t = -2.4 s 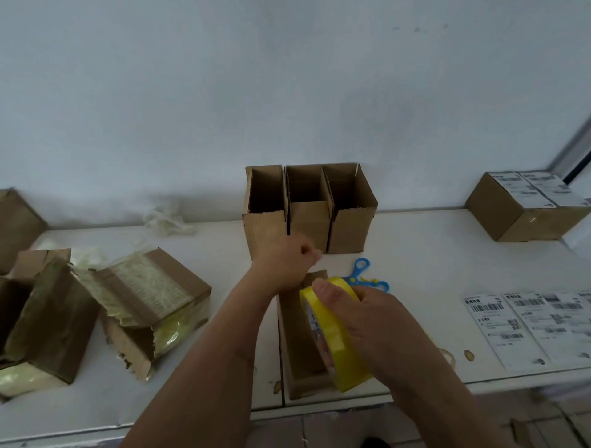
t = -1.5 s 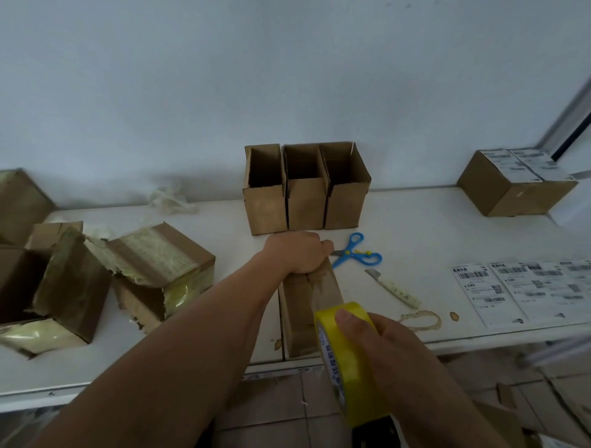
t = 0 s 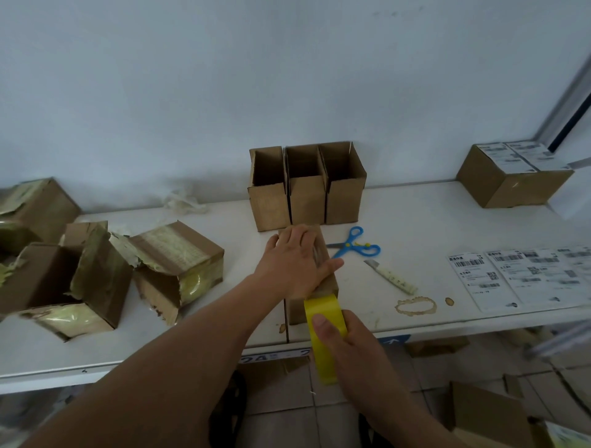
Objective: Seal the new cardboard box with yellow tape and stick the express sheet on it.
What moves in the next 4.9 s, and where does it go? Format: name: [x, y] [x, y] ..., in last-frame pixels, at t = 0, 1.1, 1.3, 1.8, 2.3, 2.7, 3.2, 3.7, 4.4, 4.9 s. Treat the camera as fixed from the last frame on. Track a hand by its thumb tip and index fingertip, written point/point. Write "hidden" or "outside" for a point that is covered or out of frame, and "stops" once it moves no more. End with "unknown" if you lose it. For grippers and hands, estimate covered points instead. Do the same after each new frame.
yellow tape roll: [326, 338] [314, 335] [316, 335] [315, 332] [315, 336] [322, 333] [314, 330] [313, 330] stops
new small cardboard box: [309, 275] [303, 259] [305, 259] [305, 254] stops
pale utility knife: [392, 277] [392, 277] [392, 277] [392, 277] [392, 277] [392, 277] [375, 281] [371, 256] [333, 286] [365, 283]
left hand: [338, 258]/[313, 232] [337, 285]/[308, 226] [337, 284]/[311, 225] [335, 268]/[309, 219] [307, 283]/[297, 300] [309, 293]/[312, 298] [299, 288]/[305, 295] [299, 287]/[303, 292] stops
right hand: [318, 308]/[315, 325] [306, 304]/[304, 319] [309, 302]/[304, 317] [313, 292]/[308, 306] [321, 289]/[309, 311] [376, 273]/[385, 266] [382, 286]/[387, 284] [375, 256]/[371, 259] [330, 277]/[322, 274] [371, 276]/[365, 274]

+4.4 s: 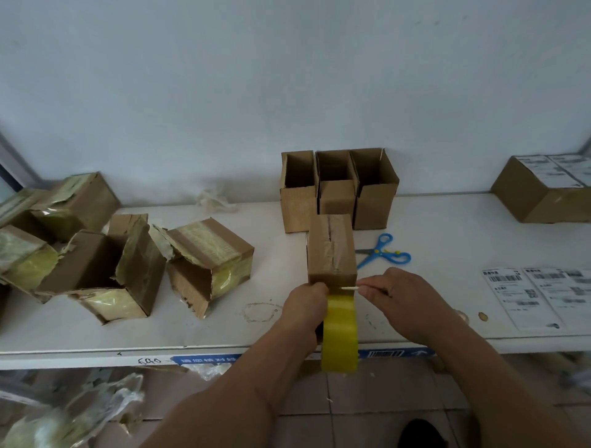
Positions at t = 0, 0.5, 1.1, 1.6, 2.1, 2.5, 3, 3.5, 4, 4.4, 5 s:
yellow tape roll: [339, 333] [335, 334] [331, 335] [308, 342] [285, 323] [279, 317] [277, 318] [281, 317] [285, 318] [290, 320] [250, 287]
pale utility knife: [368, 289] [397, 290] hidden hidden hidden hidden [402, 297] stops
left hand: [323, 288]/[328, 293] [327, 290]/[328, 295] [326, 286]/[330, 287] [313, 299]/[315, 303] [298, 275]/[303, 280] [288, 269]/[293, 273] [285, 273]/[293, 273] [285, 276]/[292, 264] [287, 280]/[293, 271] [288, 277]/[289, 276] [288, 272]/[284, 278]
right hand: [361, 281]/[352, 278] [402, 283]/[394, 282] [324, 275]/[321, 254] [327, 280]/[329, 252] [321, 282]/[328, 252] [320, 273]/[325, 251] [289, 292]/[305, 263] [301, 278]/[295, 282] [302, 277]/[294, 283] [304, 274]/[297, 276] [329, 263]/[347, 237]

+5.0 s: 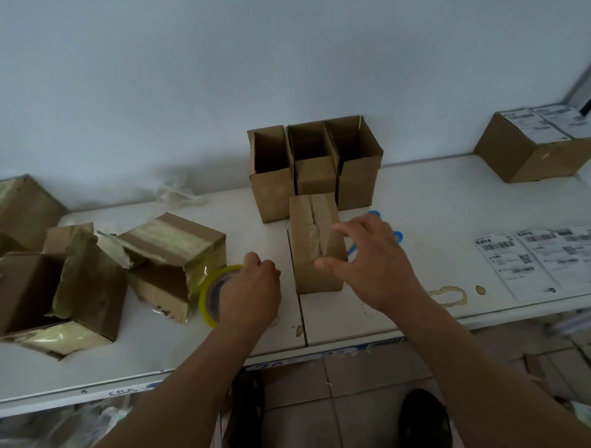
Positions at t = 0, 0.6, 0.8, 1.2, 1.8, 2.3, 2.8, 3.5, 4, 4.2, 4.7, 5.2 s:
new small cardboard box: [318, 242] [317, 241] [317, 249] [326, 266] [332, 269] stops
white express label: [516, 266] [516, 266] [516, 266] [516, 266] [516, 266] [516, 266] [516, 266] [518, 257] [436, 216] [380, 228] [333, 252] [332, 255]
left hand: [270, 270]/[267, 275] [326, 206]/[300, 202] [323, 212]/[293, 212] [323, 214]/[317, 217] [329, 211]/[327, 218] [401, 226]/[390, 233] [476, 263]/[470, 264] [467, 246]/[446, 249] [341, 262]/[330, 270] [330, 285]/[306, 286] [323, 297]/[299, 290] [328, 296]/[309, 285]
right hand: [315, 259]/[332, 225] [304, 276]/[338, 219] [307, 292]/[330, 235] [327, 265]/[347, 244] [333, 260]/[353, 235] [462, 246]/[459, 253] [512, 272]/[546, 278] [534, 262]/[545, 259] [467, 221]/[460, 222] [408, 232]/[403, 234] [356, 246]/[355, 249] [354, 251]/[356, 255]

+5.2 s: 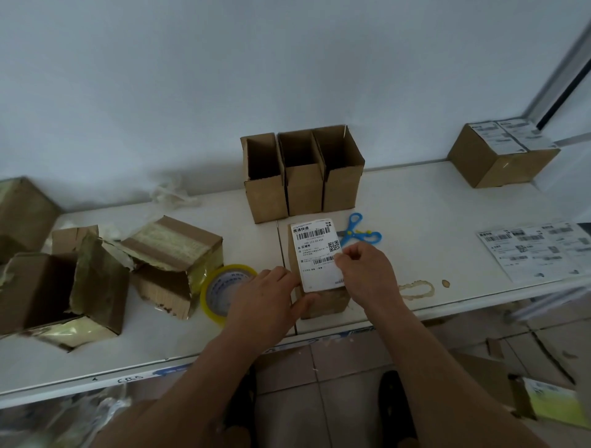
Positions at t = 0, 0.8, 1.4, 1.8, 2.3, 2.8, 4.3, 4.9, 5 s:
new small cardboard box: [319, 272] [320, 270] [318, 268] [317, 267] [317, 268] [315, 269] [332, 269] [446, 187] [457, 175]
white express label: [319, 255] [321, 256] [319, 258] [318, 258] [317, 257] [314, 257] [332, 252] [460, 162] [473, 150]
left hand: [315, 292]/[298, 281] [314, 280]/[299, 285] [312, 278]/[295, 295] [313, 277]/[301, 289] [318, 275]/[300, 295] [312, 277]/[300, 295] [328, 303]/[313, 294] [433, 207]/[415, 207] [448, 192]/[429, 193]
right hand: [338, 251]/[340, 255] [334, 240]/[346, 235] [288, 221]/[303, 216] [284, 220]/[301, 209] [280, 230]/[296, 211] [314, 256]/[322, 244] [341, 268]/[341, 262] [463, 177]/[452, 191] [476, 165]/[465, 182]

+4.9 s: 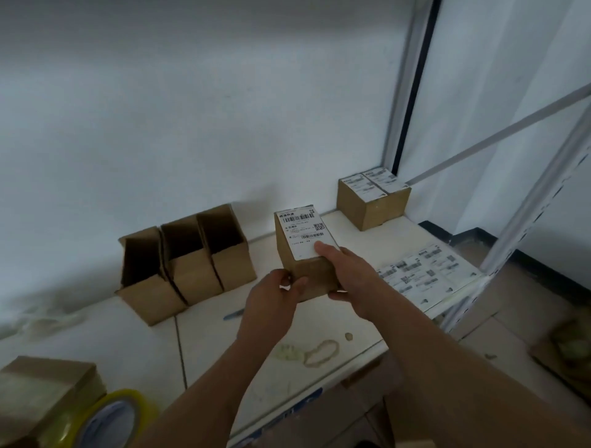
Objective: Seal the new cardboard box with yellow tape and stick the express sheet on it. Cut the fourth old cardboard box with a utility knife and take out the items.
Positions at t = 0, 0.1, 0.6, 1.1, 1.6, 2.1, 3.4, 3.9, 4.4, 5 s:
new small cardboard box: [307, 253] [317, 238] [335, 222] [339, 212] stops
white express label: [307, 232] [318, 218] [336, 206] [341, 198] stops
old tape-covered cardboard box: hidden hidden hidden hidden hidden outside outside outside outside [182, 404]
left hand: [302, 274]/[292, 274] [314, 254]/[304, 256] [336, 233]/[328, 237] [344, 222]/[334, 228] [332, 236]/[322, 234] [182, 347]/[171, 354] outside outside outside [169, 384]/[178, 371]
right hand: [317, 242]/[317, 253] [329, 227]/[331, 240] [346, 213]/[347, 221] [352, 200]/[357, 215] [343, 230]/[347, 240] [223, 315]/[229, 308] outside outside outside [209, 379]/[219, 389]

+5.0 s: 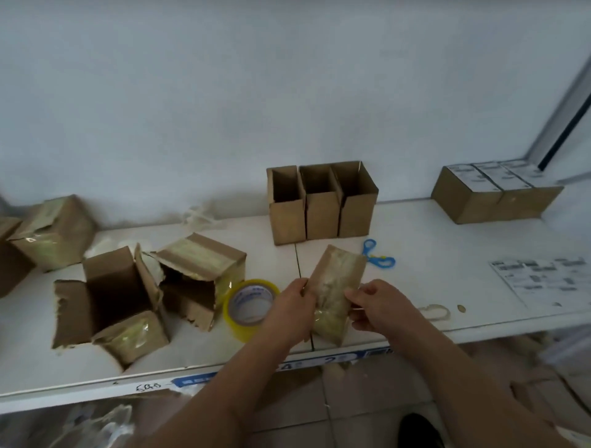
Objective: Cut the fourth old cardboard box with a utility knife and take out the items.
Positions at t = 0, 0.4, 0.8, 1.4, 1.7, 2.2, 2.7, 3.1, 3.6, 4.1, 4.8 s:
pale utility knife: [383, 304] [383, 304] [380, 307] [380, 265] [399, 254] [387, 265] [397, 282] [399, 278] [416, 267] [424, 278] [419, 284]
old tape-covered cardboard box: [333, 293] [342, 287] [338, 292] [342, 285] [345, 284] [346, 283] [344, 284] [351, 278] [360, 282] [360, 276] [359, 277]
left hand: [312, 282]/[314, 278] [354, 300]/[325, 262] [331, 311]/[326, 268] [328, 307]/[333, 264] [328, 305]/[336, 263] [327, 306]/[335, 263] [329, 303]/[336, 260] [353, 284]/[330, 259] [345, 312]/[339, 282] [362, 296]/[344, 263] [355, 291]/[346, 260]
right hand: [345, 288]/[353, 299] [379, 281]/[381, 290] [379, 297]/[385, 296] [386, 266]/[375, 253] [397, 245]/[392, 256] [386, 256]/[382, 258] [395, 274]/[391, 281] [397, 267]/[388, 271] [410, 257]/[406, 260] [420, 264]/[419, 268] [415, 269]/[416, 272]

